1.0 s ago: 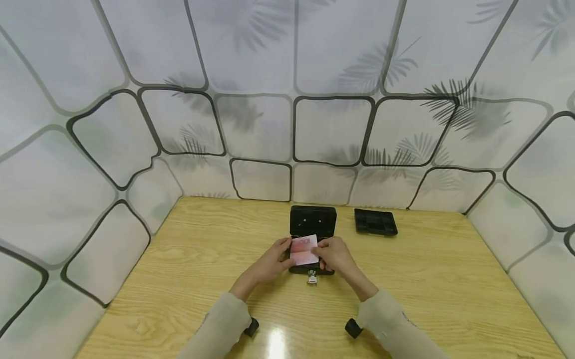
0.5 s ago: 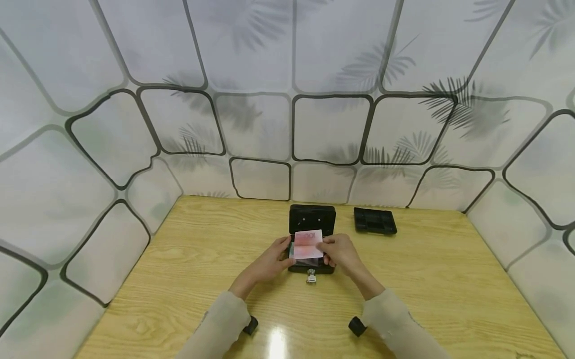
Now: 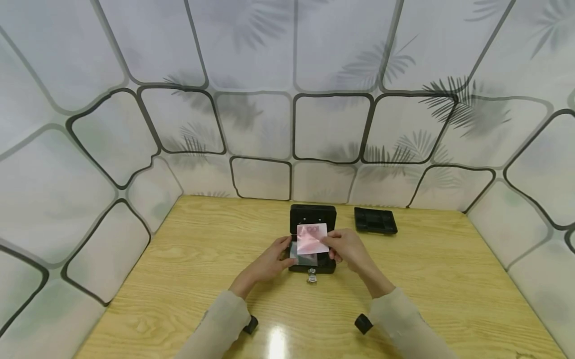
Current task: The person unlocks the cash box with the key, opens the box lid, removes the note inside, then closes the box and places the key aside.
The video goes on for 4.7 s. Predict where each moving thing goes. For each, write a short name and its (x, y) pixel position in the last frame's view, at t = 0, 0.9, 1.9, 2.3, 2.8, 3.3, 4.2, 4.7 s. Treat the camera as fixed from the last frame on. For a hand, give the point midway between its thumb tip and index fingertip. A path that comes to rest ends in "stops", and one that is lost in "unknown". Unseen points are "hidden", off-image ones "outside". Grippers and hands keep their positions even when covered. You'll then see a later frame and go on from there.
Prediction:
folded pink 100 banknote: (312, 238) (358, 225) (362, 246) (354, 247) (350, 247) stops
right hand: (321, 242) (370, 231) (375, 251) (367, 254) (363, 256) (361, 253) (358, 245) (337, 243)

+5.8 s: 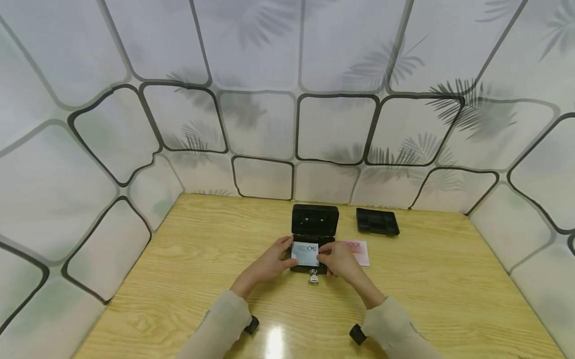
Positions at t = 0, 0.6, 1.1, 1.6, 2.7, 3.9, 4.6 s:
folded green 50 banknote: (305, 254) (305, 254) (305, 253) (305, 251) (310, 244) (356, 229) (395, 234)
right hand: (316, 254) (315, 255) (317, 248) (314, 257) (319, 251) (364, 235) (403, 240)

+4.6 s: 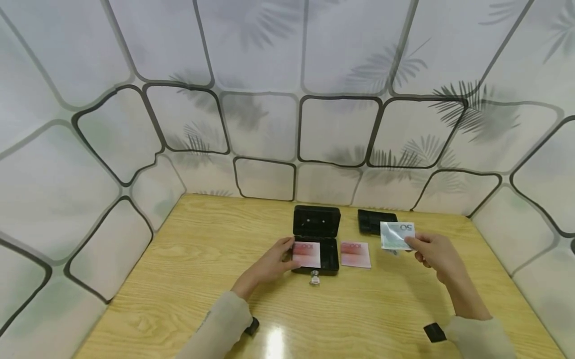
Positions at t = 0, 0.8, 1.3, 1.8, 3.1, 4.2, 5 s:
folded green 50 banknote: (397, 236) (403, 246) (393, 251) (390, 255) (400, 268) (394, 262) (394, 262)
right hand: (405, 242) (411, 251) (400, 257) (396, 262) (407, 266) (343, 248) (322, 256)

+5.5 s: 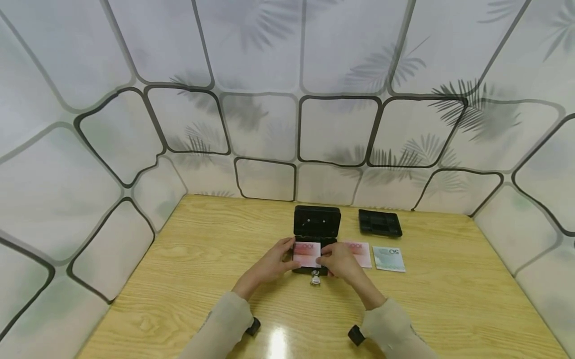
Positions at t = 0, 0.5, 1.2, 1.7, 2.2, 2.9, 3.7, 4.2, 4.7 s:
folded pink 100 banknote: (307, 254) (306, 252) (306, 251) (310, 247) (317, 242) (334, 232) (365, 230) (382, 235) (417, 239)
right hand: (317, 257) (315, 251) (314, 258) (318, 255) (325, 251) (343, 242) (376, 238) (390, 243) (424, 245)

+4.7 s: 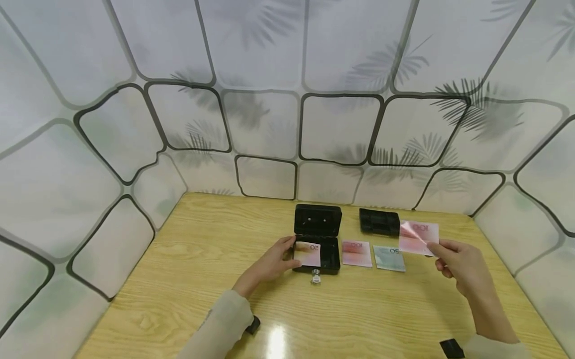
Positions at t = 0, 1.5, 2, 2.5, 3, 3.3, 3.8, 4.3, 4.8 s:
folded pink 100 banknote: (419, 238) (424, 259) (420, 260) stops
right hand: (426, 245) (437, 258) (433, 264) (434, 266) (433, 267) (436, 264) (422, 251) (386, 247) (353, 245)

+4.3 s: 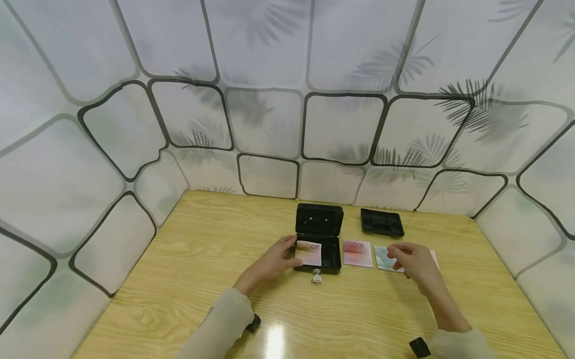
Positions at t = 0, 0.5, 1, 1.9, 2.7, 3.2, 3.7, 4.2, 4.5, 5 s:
folded orange-pink 20 banknote: (308, 253) (308, 253) (308, 253) (309, 253) (308, 253) (308, 252) (307, 252) (310, 249) (314, 245) (318, 237)
right hand: (387, 247) (355, 245) (332, 245) (320, 249) (319, 246) (318, 247) (315, 252) (319, 248) (322, 245) (327, 237)

